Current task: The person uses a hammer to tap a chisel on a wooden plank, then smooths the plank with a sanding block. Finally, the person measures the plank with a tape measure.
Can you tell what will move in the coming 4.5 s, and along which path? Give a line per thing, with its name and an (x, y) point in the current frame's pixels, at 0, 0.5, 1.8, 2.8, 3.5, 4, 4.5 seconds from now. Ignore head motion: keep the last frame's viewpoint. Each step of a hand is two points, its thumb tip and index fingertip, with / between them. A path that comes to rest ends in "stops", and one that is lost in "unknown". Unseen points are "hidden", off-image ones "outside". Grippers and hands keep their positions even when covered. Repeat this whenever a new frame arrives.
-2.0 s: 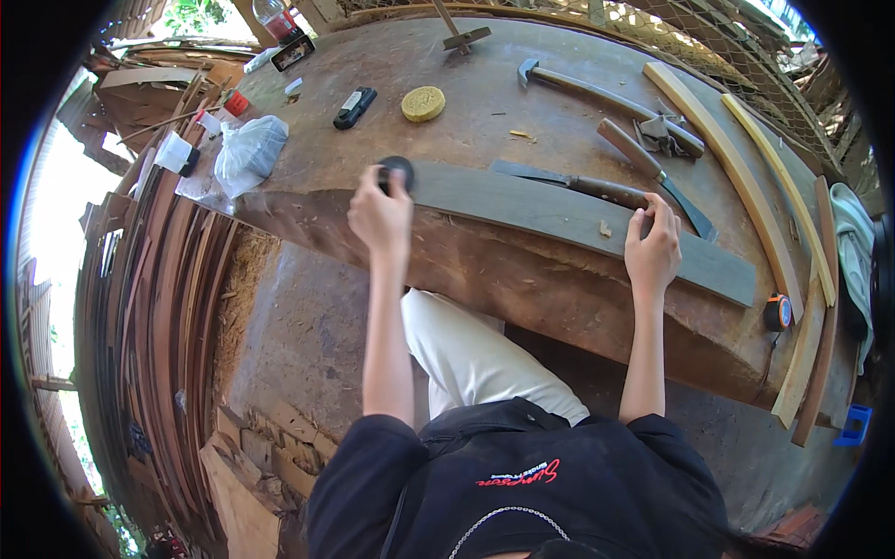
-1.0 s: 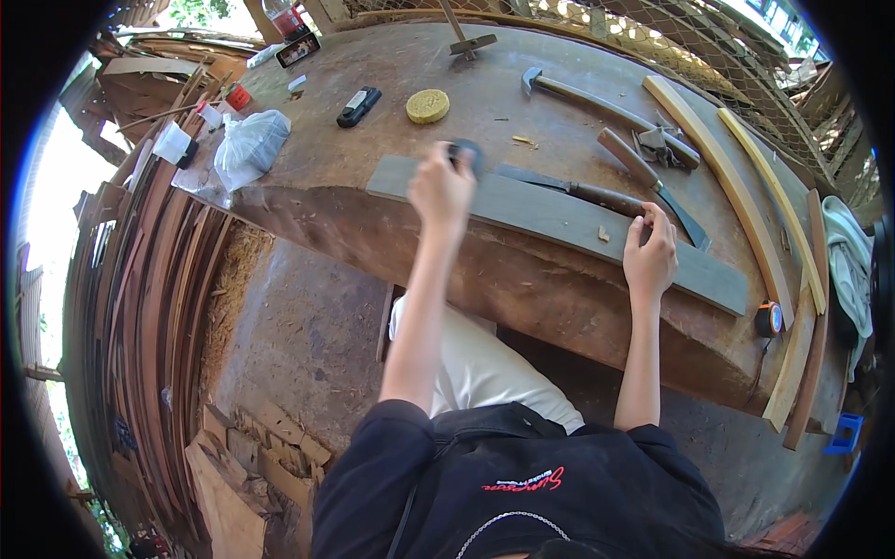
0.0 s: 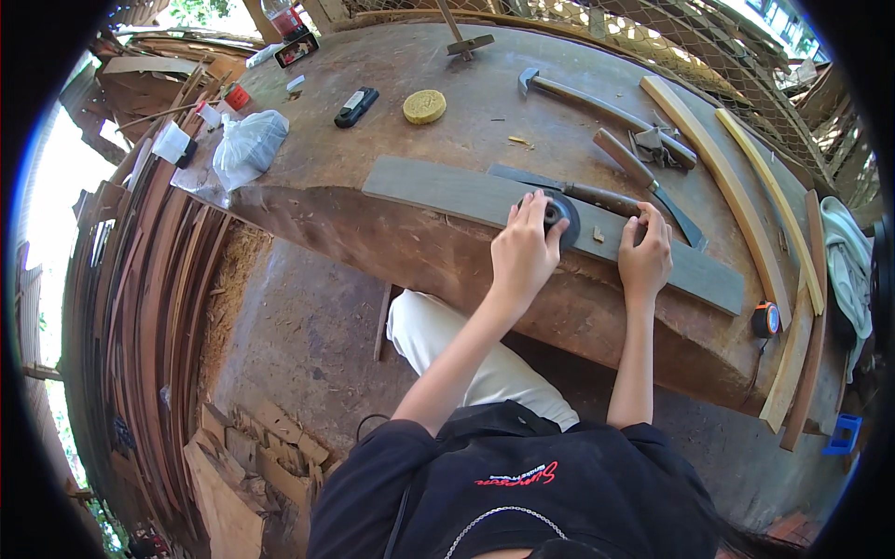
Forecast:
black round sanding disc: (555, 221) (504, 206) (549, 209) (461, 169) (560, 221) (502, 194) (377, 175)
left hand: (550, 207)/(529, 188) (507, 199)/(486, 183) (552, 205)/(529, 189) (466, 165)/(447, 160) (556, 212)/(535, 195) (508, 193)/(487, 182) (387, 170)/(369, 171)

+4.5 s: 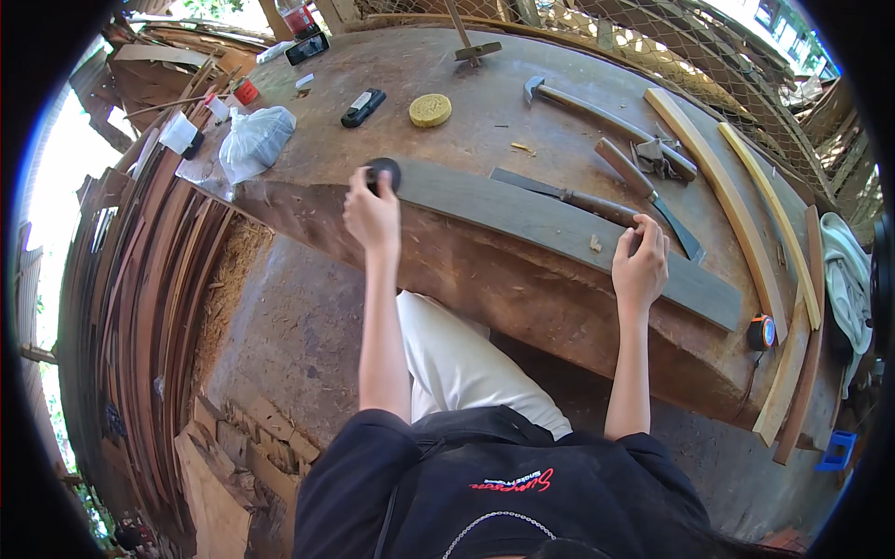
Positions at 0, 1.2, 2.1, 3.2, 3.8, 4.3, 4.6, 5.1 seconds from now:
black round sanding disc: (382, 176) (436, 167) (546, 214) (551, 239) (545, 221) (560, 219) (445, 168) (505, 194)
left hand: (392, 171)/(374, 172) (440, 159)/(422, 160) (545, 204)/(528, 188) (548, 227)/(529, 207) (544, 210)/(525, 193) (562, 214)/(545, 193) (456, 165)/(437, 162) (506, 189)/(484, 176)

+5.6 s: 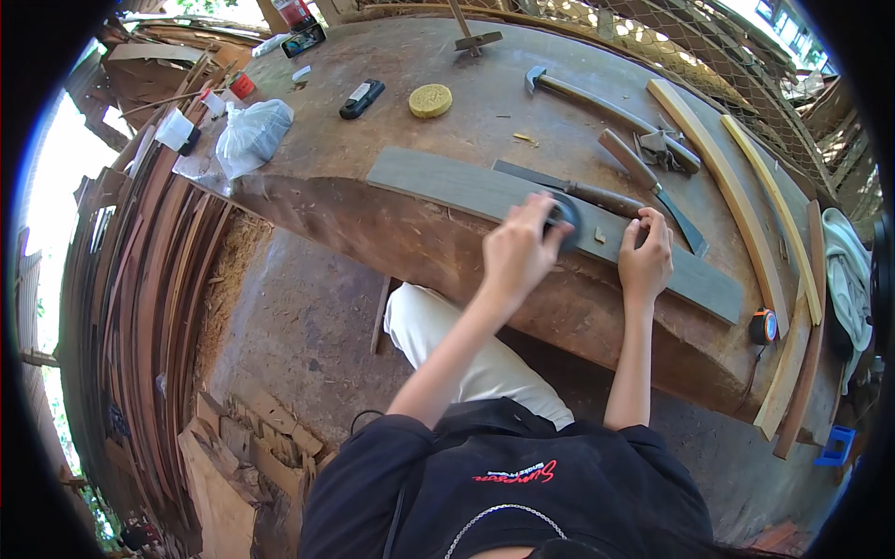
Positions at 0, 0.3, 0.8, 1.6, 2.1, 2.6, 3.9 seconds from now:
black round sanding disc: (557, 221) (401, 169) (395, 157) (526, 190) (443, 169) (401, 158) (677, 254)
left hand: (556, 218)/(538, 194) (418, 163)/(396, 163) (413, 151)/(397, 151) (529, 185)/(510, 172) (457, 164)/(437, 158) (418, 153)/(398, 153) (517, 186)/(521, 177)
right hand: (638, 223)/(642, 213) (634, 222)/(639, 213) (633, 221)/(639, 214) (632, 222)/(637, 217) (632, 222)/(635, 218) (629, 221)/(632, 221) (678, 251)/(687, 247)

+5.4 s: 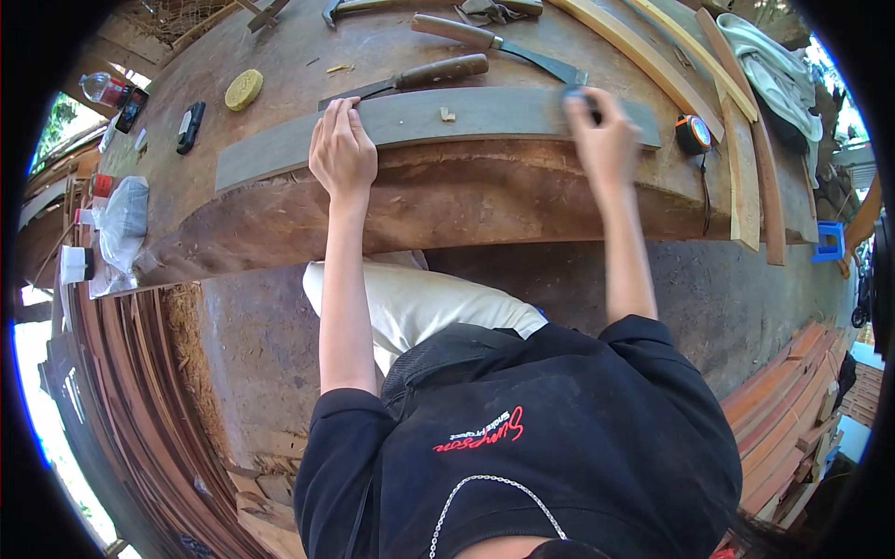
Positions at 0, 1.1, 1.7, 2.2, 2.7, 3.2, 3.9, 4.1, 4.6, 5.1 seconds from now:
black round sanding disc: (583, 108) (636, 111) (624, 102) (645, 110) (633, 104) (639, 57) (639, 73) stops
orange and black tape measure: (692, 134) (692, 134) (692, 134) (692, 134) (692, 134) (692, 134) (693, 130) (697, 133) (590, 182) (582, 218)
right hand: (579, 100)/(589, 94) (624, 95)/(636, 95) (613, 90)/(627, 90) (640, 97)/(653, 98) (626, 91)/(639, 89) (635, 49)/(643, 46) (676, 119)/(702, 107) (678, 122)/(707, 113) (579, 187)/(583, 112) (579, 228)/(559, 150)

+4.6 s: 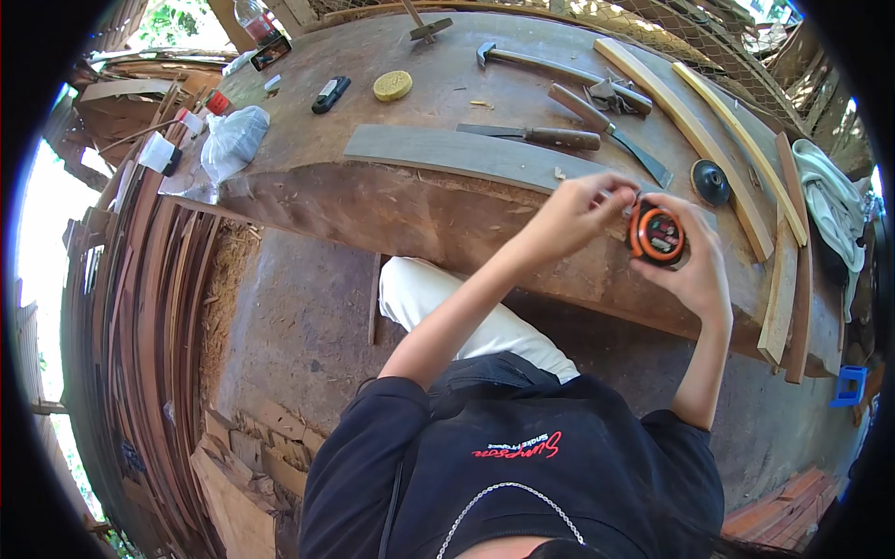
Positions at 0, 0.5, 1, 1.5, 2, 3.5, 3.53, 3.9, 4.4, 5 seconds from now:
orange and black tape measure: (657, 235) (645, 262) (717, 243) (704, 222) (703, 215) (738, 252) stops
left hand: (624, 193)/(628, 186) (611, 215)/(609, 222) (344, 128)/(348, 148) (340, 133)/(332, 155) (341, 140)/(329, 158) stops
right hand: (643, 257)/(660, 198) (636, 287)/(635, 224) (738, 234)/(721, 241) (725, 215)/(709, 226) (724, 208)/(708, 220) (756, 247)/(740, 250) stops

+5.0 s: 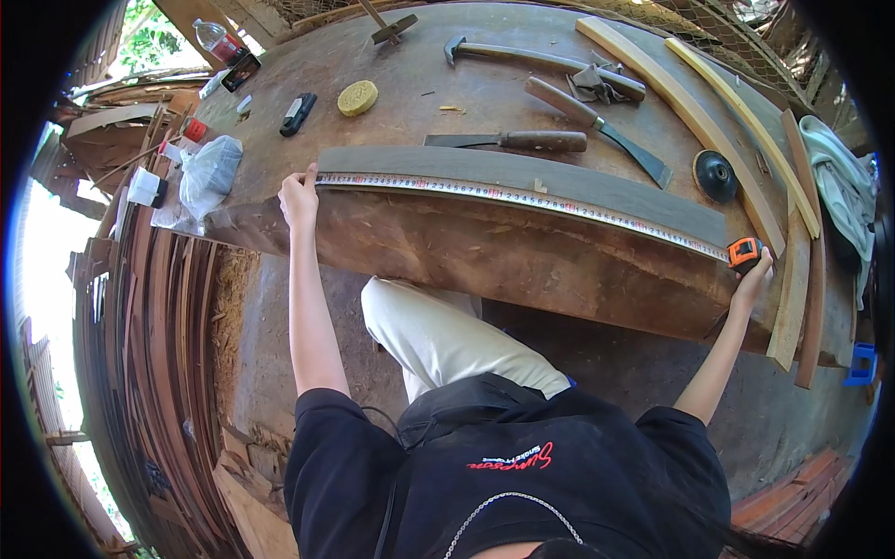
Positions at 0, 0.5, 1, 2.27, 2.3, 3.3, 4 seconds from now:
orange and black tape measure: (744, 254) (745, 254) (744, 254) (747, 255) (747, 255) (749, 249) (638, 300)
left hand: (313, 162)/(308, 179) (313, 162)/(308, 179) (313, 162)/(308, 180) (314, 162)/(309, 179) (313, 161)/(309, 179) (312, 151)/(306, 172) (563, 111)/(541, 130)
right hand: (766, 247)/(749, 247) (766, 247)/(749, 249) (766, 246)/(749, 249) (766, 247)/(750, 248) (766, 247)/(749, 248) (772, 242)/(755, 245) (637, 309)/(653, 285)

